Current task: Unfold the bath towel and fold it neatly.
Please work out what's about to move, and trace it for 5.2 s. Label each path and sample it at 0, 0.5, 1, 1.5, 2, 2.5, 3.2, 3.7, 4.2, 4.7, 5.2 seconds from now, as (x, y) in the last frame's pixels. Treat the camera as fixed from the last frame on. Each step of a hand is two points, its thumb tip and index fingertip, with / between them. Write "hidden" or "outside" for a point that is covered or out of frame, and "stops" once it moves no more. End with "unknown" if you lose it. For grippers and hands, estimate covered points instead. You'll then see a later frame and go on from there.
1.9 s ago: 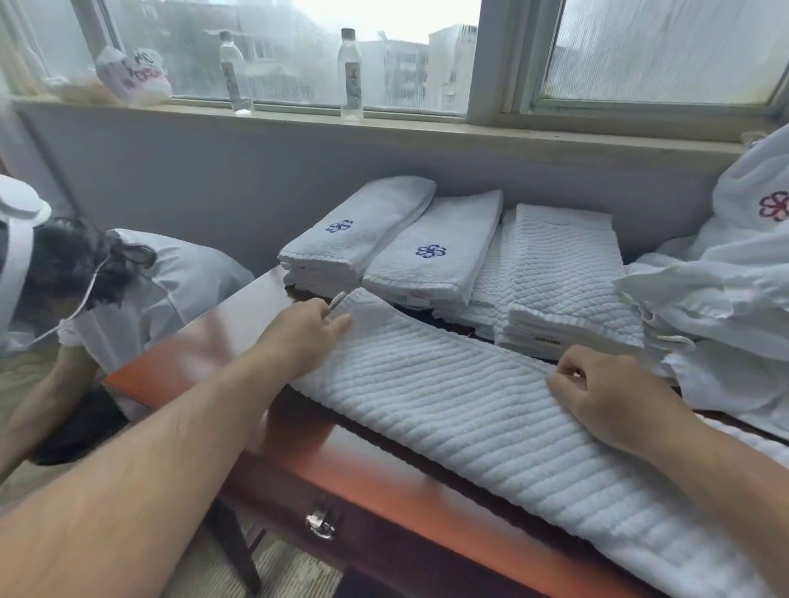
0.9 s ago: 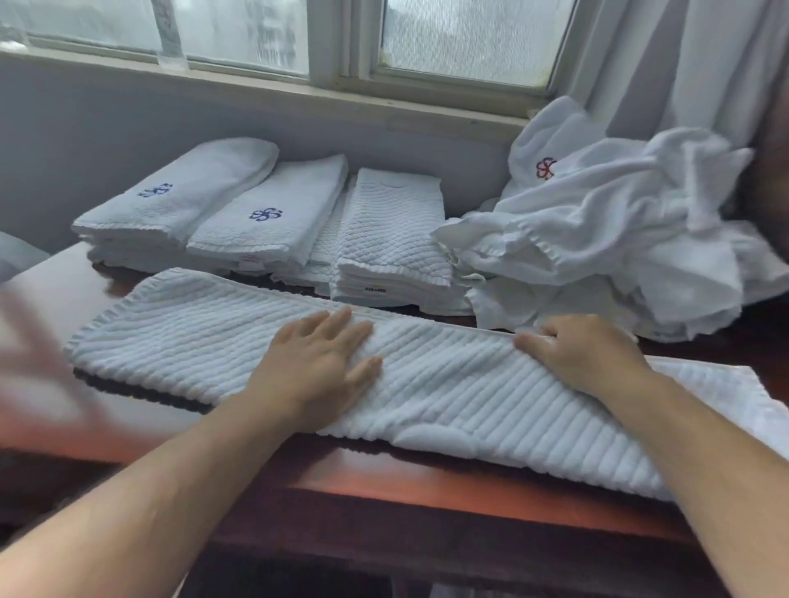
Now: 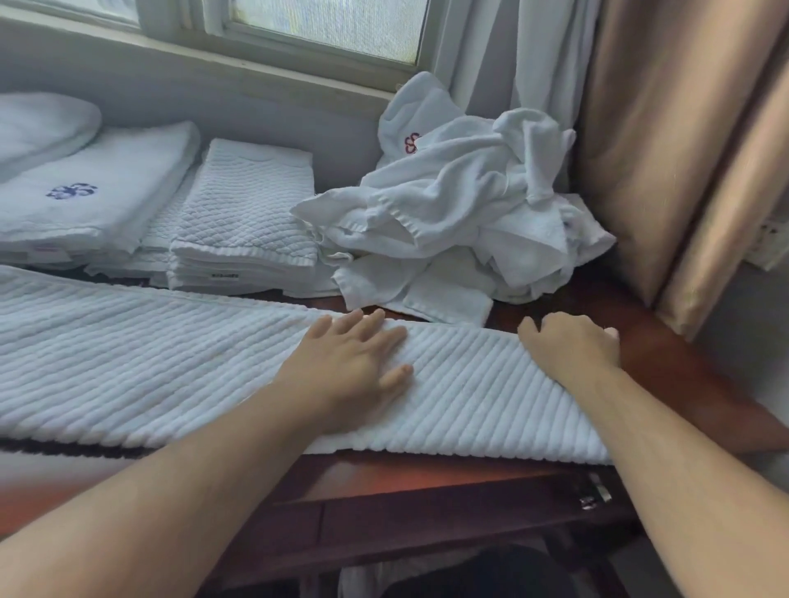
white quilted bath towel: (253, 370) (212, 363) (351, 370) (331, 368) (212, 398) (357, 379) (408, 353) (504, 385) (477, 383) (431, 382) (371, 371)
left hand: (410, 361)/(406, 320) (349, 358)/(350, 316) outside outside outside (427, 282)/(420, 271) (332, 293)/(343, 257) (460, 366)/(456, 317) (440, 348)/(439, 313) (329, 332)/(260, 365) (277, 294)/(253, 244)
right hand: (535, 315)/(550, 336) (470, 326)/(501, 332) (103, 354)/(141, 310) (100, 361)/(131, 309) (133, 253)/(116, 311) (477, 235)/(371, 279) (450, 297)/(446, 303) (598, 352)/(600, 368) (524, 341)/(533, 318) (488, 346)/(510, 333) (367, 309)/(407, 224)

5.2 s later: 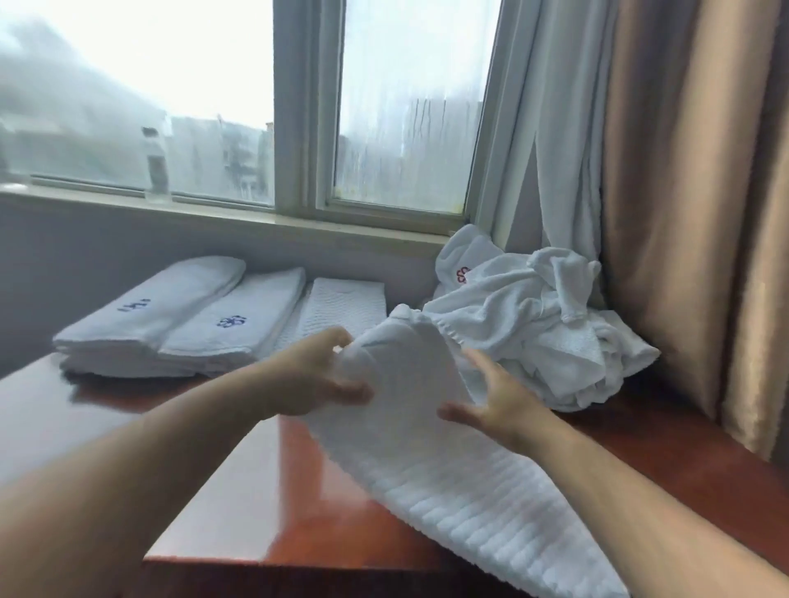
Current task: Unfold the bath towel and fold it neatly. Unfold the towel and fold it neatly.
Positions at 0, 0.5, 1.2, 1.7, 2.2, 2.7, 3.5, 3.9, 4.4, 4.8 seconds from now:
white quilted bath towel: (438, 456) (322, 382) (333, 298) (351, 305) (354, 322) (355, 316) (338, 307) stops
left hand: (373, 396)/(358, 362) (279, 272)/(272, 218) (285, 329)/(293, 318) (314, 301)/(323, 310) (317, 298)/(308, 310) (346, 326)/(327, 291) (340, 326)/(323, 301) (365, 344)/(365, 331) (443, 417)/(453, 401) (436, 374)/(442, 359)
right hand: (432, 410)/(461, 345) (340, 297)/(338, 280) (356, 215)/(364, 217) (369, 240)/(369, 261) (371, 280)/(375, 298) (328, 270)/(339, 265) (352, 310)/(357, 302) (416, 351)/(417, 357) (514, 408)/(506, 417) (486, 348)/(477, 376)

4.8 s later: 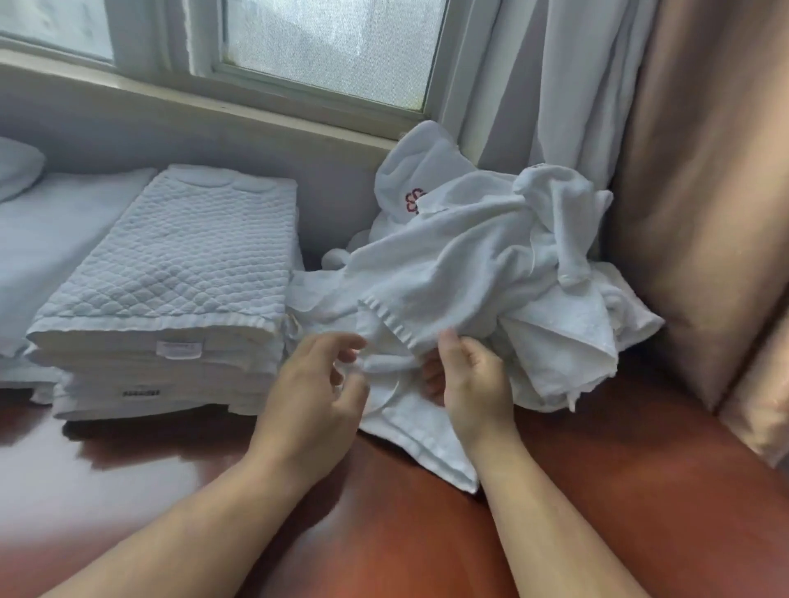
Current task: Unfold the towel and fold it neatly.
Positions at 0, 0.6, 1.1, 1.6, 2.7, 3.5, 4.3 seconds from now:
white towel with red flower logo: (475, 253) (454, 277) (445, 290) (455, 320) (509, 353) (410, 543) (404, 566)
left hand: (361, 370)/(371, 344) (335, 341)/(354, 331) (358, 327)/(386, 313) (363, 396)/(415, 386) (270, 459)/(310, 440) outside/(347, 580) outside/(367, 494)
right hand: (445, 325)/(428, 365) (451, 331)/(457, 361) (399, 394)/(380, 390) (518, 313)/(514, 315) (653, 293)/(636, 336) (490, 542)/(517, 491) (545, 484)/(577, 453)

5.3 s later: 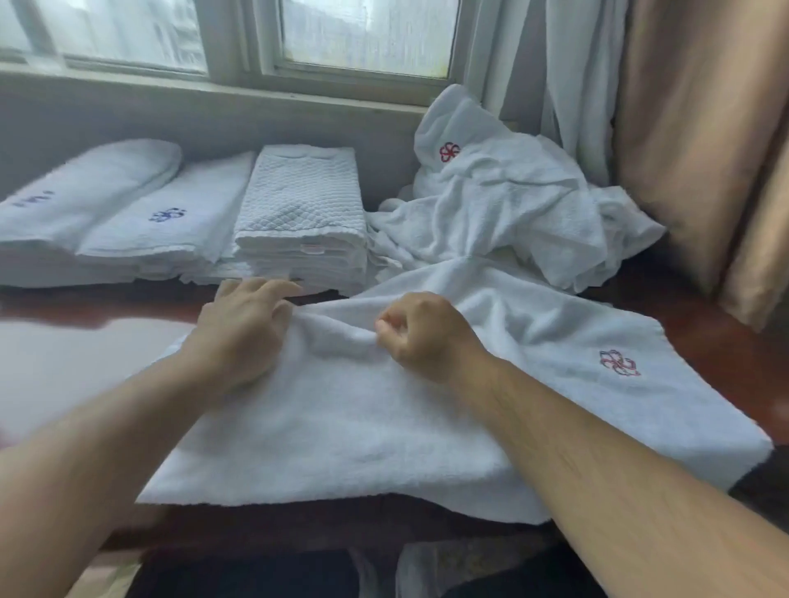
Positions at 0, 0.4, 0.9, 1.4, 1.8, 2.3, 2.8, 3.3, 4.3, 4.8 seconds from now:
white towel with red flower logo: (432, 401) (387, 407) (382, 407) (371, 416) (433, 401) (417, 387) (414, 392) (431, 431) (452, 433) (466, 436)
left hand: (280, 304)/(302, 291) (210, 285)/(219, 283) (304, 348)/(297, 330) (456, 359)/(445, 329) (464, 317)/(451, 325) (449, 301)/(448, 306) (416, 294)/(405, 272) (491, 356)/(511, 333) (490, 366)/(481, 366) (496, 337)/(496, 342)
right hand: (382, 326)/(381, 339) (351, 374)/(333, 369) (413, 328)/(410, 324) (552, 319)/(574, 324) (572, 308)/(570, 318) (516, 251)/(531, 284) (534, 259)/(531, 287) (541, 257)/(554, 300) (628, 315)/(618, 319) (642, 297)/(640, 308)

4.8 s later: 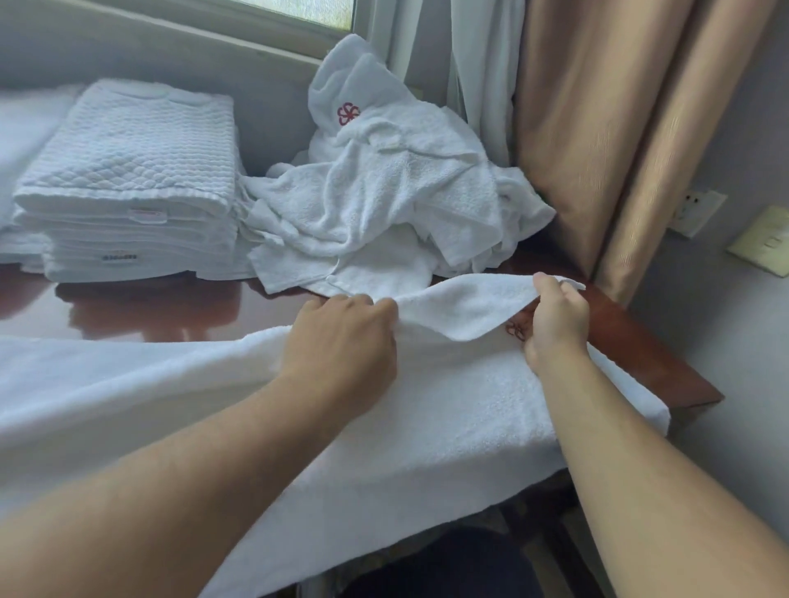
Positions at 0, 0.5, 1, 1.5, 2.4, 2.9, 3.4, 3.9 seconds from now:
white towel with red flower logo: (351, 438) (361, 456) (358, 465) (362, 465) (289, 454) (285, 418) (294, 422) (281, 420)
left hand: (382, 325)/(382, 331) (395, 373)/(385, 377) (396, 394)/(384, 400) (397, 402)/(375, 400) (169, 427)/(172, 346) (197, 340)/(189, 281) (24, 309)/outside outside
right hand: (530, 279)/(528, 290) (538, 299)/(544, 325) (579, 320)/(590, 341) (555, 288)/(550, 307) (336, 332)/(345, 312) (332, 300)/(339, 298) (91, 436)/(84, 425) (80, 410)/(110, 394)

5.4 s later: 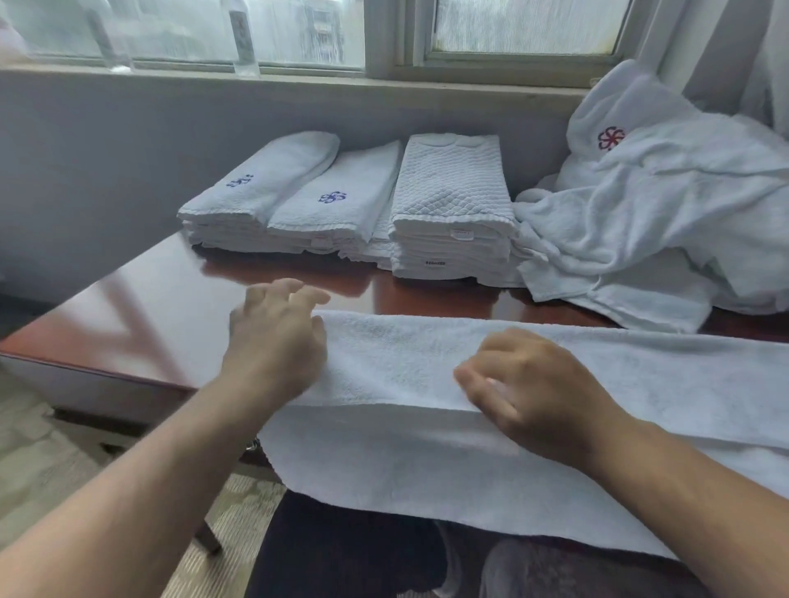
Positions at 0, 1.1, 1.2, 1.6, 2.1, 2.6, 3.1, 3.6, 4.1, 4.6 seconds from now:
white towel with red flower logo: (555, 432) (492, 392) (494, 388) (504, 392) (572, 408) (560, 411) (587, 415) (582, 380) (654, 388) (621, 396)
left hand: (315, 314)/(327, 292) (709, 417)/(678, 364) (700, 416)/(678, 359) (690, 415)/(693, 390) outside/(782, 447) outside/(788, 448) outside outside/(776, 420) (760, 317)/(711, 325) (715, 337)/(684, 316)
right hand: (465, 366)/(481, 399) outside outside outside outside outside outside outside outside outside

